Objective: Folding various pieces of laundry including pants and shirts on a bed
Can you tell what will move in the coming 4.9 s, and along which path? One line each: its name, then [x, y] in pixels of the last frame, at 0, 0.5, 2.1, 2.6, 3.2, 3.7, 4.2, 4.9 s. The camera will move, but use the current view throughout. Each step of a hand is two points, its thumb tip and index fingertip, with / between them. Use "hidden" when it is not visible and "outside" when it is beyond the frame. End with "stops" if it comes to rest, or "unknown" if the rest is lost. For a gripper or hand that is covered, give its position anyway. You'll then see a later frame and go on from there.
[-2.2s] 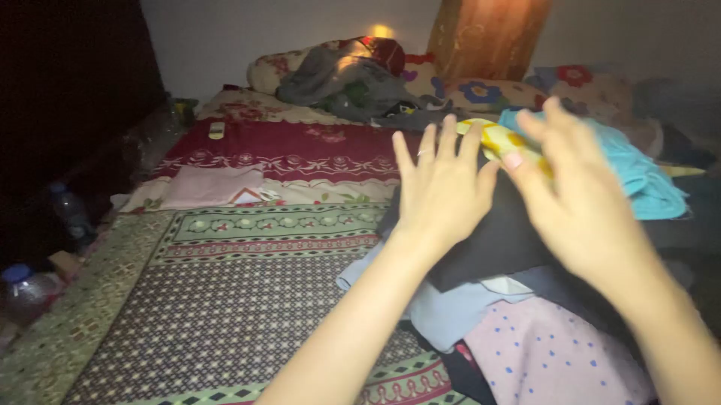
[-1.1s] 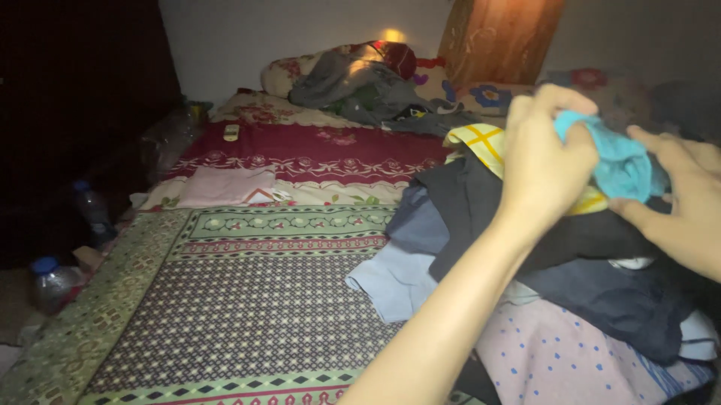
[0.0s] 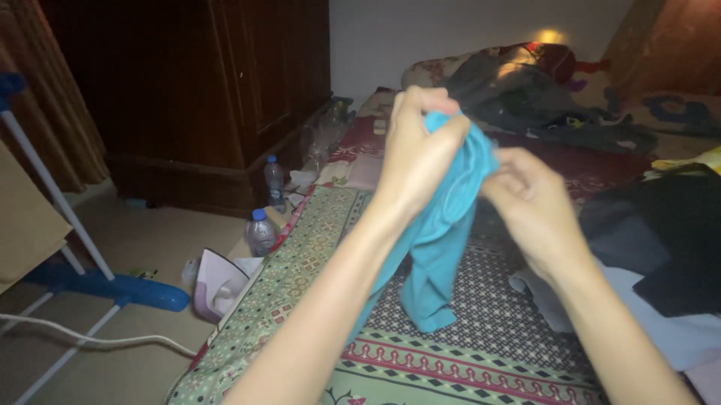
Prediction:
turquoise child's pants: [439, 225] [461, 223] [541, 181] [571, 175] [599, 169] [450, 326] [420, 326] [418, 328]
left hand: [458, 123]/[453, 112] [458, 131]/[444, 127] [506, 32]/[489, 27] [503, 29]/[476, 28] [491, 76]/[508, 59] [355, 278]/[355, 257] [319, 291]/[293, 276] [304, 326]/[280, 290]
right hand: [478, 183]/[473, 154] [531, 179]/[493, 137] unknown

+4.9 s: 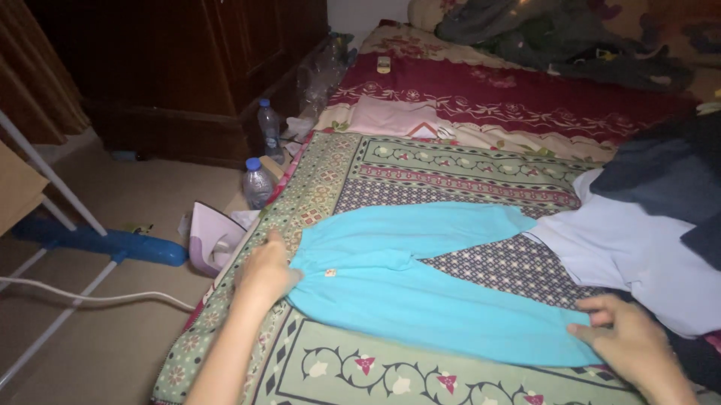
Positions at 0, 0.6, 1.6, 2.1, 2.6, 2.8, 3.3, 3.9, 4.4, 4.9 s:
left hand: [299, 273]/[273, 237] [339, 229]/[317, 222] [360, 239]/[350, 222] [310, 258]/[282, 261] [307, 249]/[286, 284] [324, 227]/[306, 251] [319, 218]/[311, 205] [408, 234]/[421, 238] [327, 234]/[304, 246] [318, 237]/[285, 246]
right hand: [577, 325]/[579, 305] [508, 220]/[517, 210] [485, 219]/[493, 205] [567, 328]/[581, 319] [563, 311]/[574, 292] [472, 285]/[472, 277] [440, 260]/[435, 260] [439, 274]/[447, 273] [528, 298]/[539, 294] [463, 331]/[470, 306]

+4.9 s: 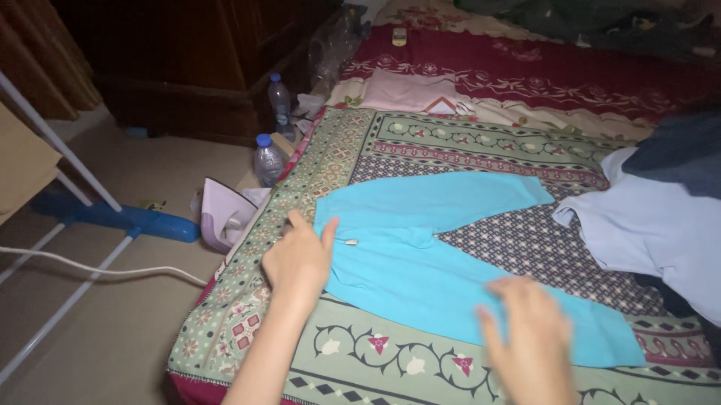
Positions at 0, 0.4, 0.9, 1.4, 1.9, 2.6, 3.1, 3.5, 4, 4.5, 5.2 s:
turquoise child's pants: [430, 247] [431, 245] [437, 246] [434, 250] [432, 251] [434, 248] [434, 250] [455, 227] [432, 202] [423, 202] [412, 212]
left hand: [334, 215]/[300, 223] [338, 241]/[318, 226] [418, 275]/[403, 240] [350, 183]/[334, 192] [342, 198]/[334, 188] [358, 307]/[365, 281] [326, 268]/[335, 262] [317, 210]/[316, 225] [339, 177]/[325, 183] [332, 184]/[312, 194] [330, 201]/[312, 210]
right hand: [483, 313]/[491, 288] [461, 332]/[463, 308] [495, 313]/[511, 277] [539, 208]/[537, 194] [526, 199]/[525, 190] [536, 375]/[530, 331] [602, 336]/[580, 327] [599, 238]/[598, 227] [536, 195]/[537, 192] [543, 186]/[562, 178] [429, 242]/[428, 240]

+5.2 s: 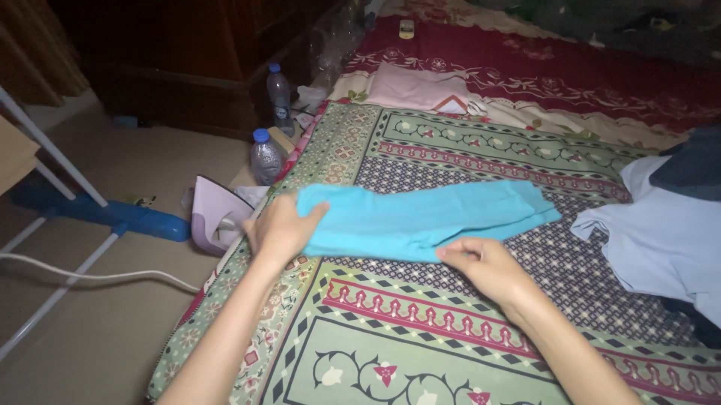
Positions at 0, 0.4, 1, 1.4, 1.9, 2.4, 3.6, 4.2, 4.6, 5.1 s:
turquoise child's pants: [419, 220] [414, 233] [416, 240] [425, 234] [414, 228] [417, 225] [411, 235] [420, 233] stops
left hand: [330, 207]/[310, 214] [327, 230]/[294, 212] [321, 236]/[288, 207] [338, 216]/[308, 196] [431, 267]/[436, 250] [435, 257]/[424, 249] [317, 218]/[306, 210] [401, 260]/[367, 226] [484, 244]/[454, 220] [408, 189]/[425, 207]
right hand: [436, 253]/[434, 250] [426, 248]/[443, 243] [467, 246]/[479, 236] [546, 206]/[548, 217] [541, 202]/[554, 203] [544, 212]/[552, 212] [520, 192]/[518, 193] [454, 222]/[452, 202] [514, 211]/[525, 190] [499, 189]/[516, 178]

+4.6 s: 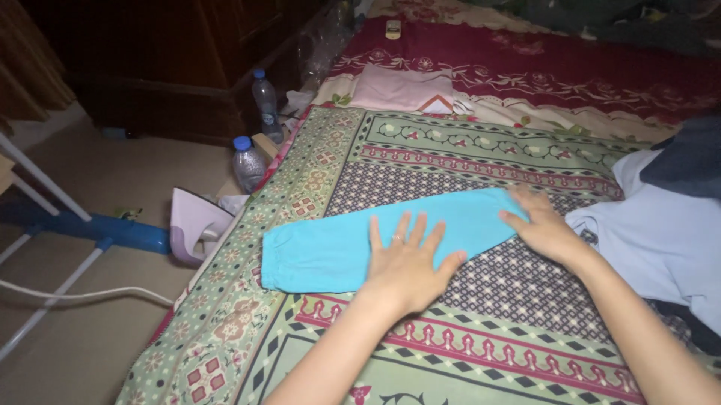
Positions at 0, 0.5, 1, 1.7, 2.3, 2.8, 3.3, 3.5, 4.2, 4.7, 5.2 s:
turquoise child's pants: [389, 239] [398, 243] [353, 253] [375, 249] [369, 249] [365, 250] [365, 250] [370, 250] [358, 252] [367, 245] [443, 248]
left hand: [463, 252]/[436, 227] [387, 195]/[407, 212] [390, 221]/[369, 213] [422, 180]/[402, 192] [434, 187]/[421, 193] [439, 219]/[437, 183] [415, 230]/[388, 223] [396, 232]/[373, 222] [419, 244]/[397, 221] [436, 250]/[408, 229] [426, 190]/[443, 215]
right hand: [503, 214]/[514, 191] [485, 192]/[503, 180] [413, 241]/[400, 222] [457, 255]/[462, 219] [459, 250]/[462, 239] [490, 249]/[480, 240] [453, 206]/[452, 210] [452, 209]/[443, 205] [432, 218]/[438, 199] [442, 228]/[452, 223] [481, 202]/[490, 191]

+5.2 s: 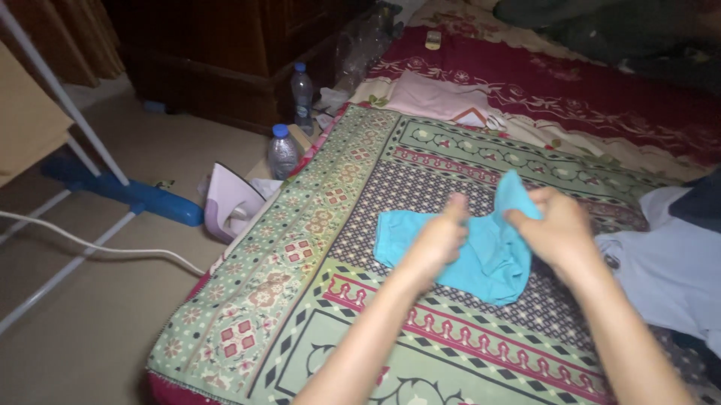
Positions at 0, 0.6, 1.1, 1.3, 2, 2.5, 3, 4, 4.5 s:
turquoise child's pants: [467, 250] [421, 230] [431, 242] [437, 235] [439, 239] [451, 246] [454, 256] [448, 256] [449, 252]
left hand: [459, 192]/[468, 220] [390, 202]/[373, 222] [403, 238]/[376, 214] [414, 212]/[407, 190] [424, 231]/[419, 200] [423, 235]/[398, 214] [437, 240]/[431, 208] [421, 281]/[393, 247] [419, 256]/[394, 230]
right hand: [506, 213]/[516, 204] [401, 227]/[393, 232] [465, 233]/[472, 223] [465, 240]/[463, 237] [443, 244]/[449, 224] [469, 240]/[493, 225] [441, 228]/[440, 216] [476, 277]/[486, 282] [478, 263]/[494, 245]

